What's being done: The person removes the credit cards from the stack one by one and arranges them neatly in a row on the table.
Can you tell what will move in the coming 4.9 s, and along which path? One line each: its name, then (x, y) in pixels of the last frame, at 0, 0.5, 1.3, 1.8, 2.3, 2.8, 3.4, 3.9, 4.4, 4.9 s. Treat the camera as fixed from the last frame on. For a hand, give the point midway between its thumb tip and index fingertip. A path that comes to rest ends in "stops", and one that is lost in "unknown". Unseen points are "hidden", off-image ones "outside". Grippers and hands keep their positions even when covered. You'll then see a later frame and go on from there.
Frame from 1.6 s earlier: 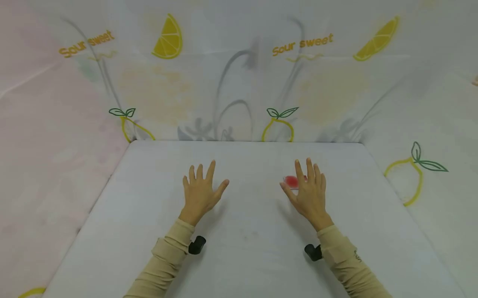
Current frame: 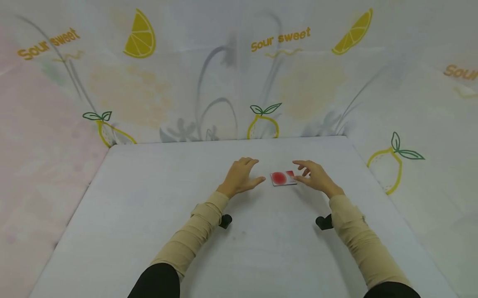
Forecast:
white card with red circles: (283, 178) (283, 178) (283, 178) (284, 179) (284, 179) (285, 179) (285, 177) (283, 176) (273, 175) (257, 175)
left hand: (257, 171) (264, 173) (274, 179) (280, 182) (279, 181) (280, 180) (279, 180) (275, 178) (265, 178) (247, 177)
right hand: (291, 171) (290, 172) (286, 179) (287, 181) (288, 181) (289, 181) (287, 179) (286, 177) (276, 177) (259, 179)

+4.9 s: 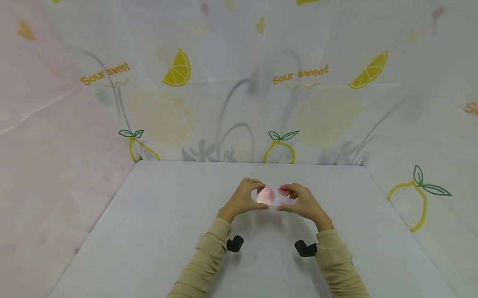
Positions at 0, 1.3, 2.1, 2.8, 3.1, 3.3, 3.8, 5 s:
white card with red circles: (273, 196) (224, 196) (196, 200) (177, 203) (171, 208) (169, 212) stops
left hand: (263, 198) (214, 198) (185, 201) (165, 204) (158, 209) (157, 214) (154, 219) (155, 218)
right hand: (275, 200) (226, 199) (198, 204) (178, 208) (172, 213) (169, 217) stops

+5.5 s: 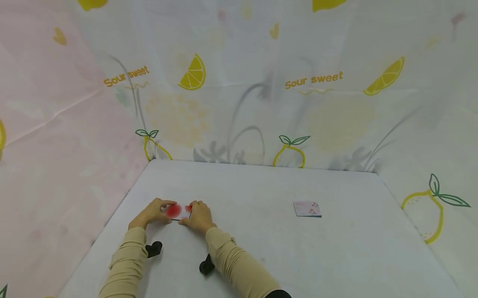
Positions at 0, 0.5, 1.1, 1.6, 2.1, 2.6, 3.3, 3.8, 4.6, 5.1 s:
left hand: (167, 214) (168, 215) (167, 215) (167, 215) (167, 215) (169, 211) (175, 203) (183, 201) (197, 198) (206, 197)
right hand: (180, 216) (180, 216) (180, 216) (180, 217) (180, 216) (182, 213) (187, 207) (194, 204) (211, 200) (222, 198)

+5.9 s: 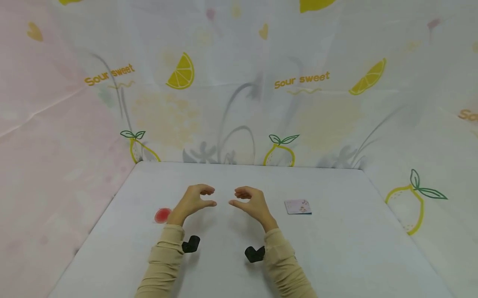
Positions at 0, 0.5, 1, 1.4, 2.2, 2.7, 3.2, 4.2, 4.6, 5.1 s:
left hand: (211, 198) (222, 197) (231, 195) (234, 195) (244, 197) (255, 198) (265, 198) (283, 200) (286, 202) (288, 205)
right hand: (228, 198) (239, 198) (249, 197) (255, 197) (270, 198) (280, 199) (288, 200) (305, 200) (307, 200) (303, 204)

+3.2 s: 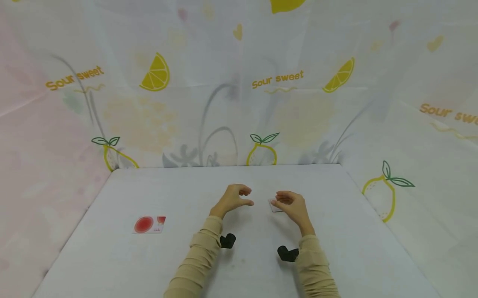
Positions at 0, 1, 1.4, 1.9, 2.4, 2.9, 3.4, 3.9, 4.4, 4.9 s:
pale pink patterned card: (279, 205) (279, 205) (279, 205) (279, 205) (283, 204) (284, 204) (285, 205) (284, 203) (277, 205) (268, 205)
left hand: (248, 198) (266, 199) (269, 200) (271, 203) (274, 206) (275, 205) (275, 204) (274, 204) (265, 205) (254, 203)
right hand: (271, 199) (288, 197) (290, 197) (286, 201) (286, 205) (287, 207) (285, 207) (285, 204) (278, 205) (271, 206)

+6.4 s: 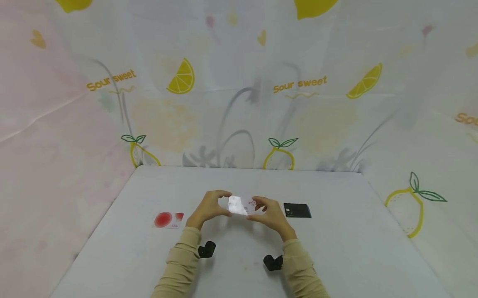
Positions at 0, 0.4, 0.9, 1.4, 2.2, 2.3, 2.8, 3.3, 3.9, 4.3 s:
pale pink patterned card: (242, 205) (233, 205) (219, 208) (210, 212) (206, 215) (206, 215) (204, 216) (203, 217) stops
left hand: (227, 206) (217, 206) (203, 209) (194, 213) (193, 216) (193, 217) (191, 218) (188, 219) (185, 220) (185, 220)
right hand: (246, 208) (235, 209) (221, 212) (212, 215) (210, 219) (209, 219) (208, 220) (206, 220) stops

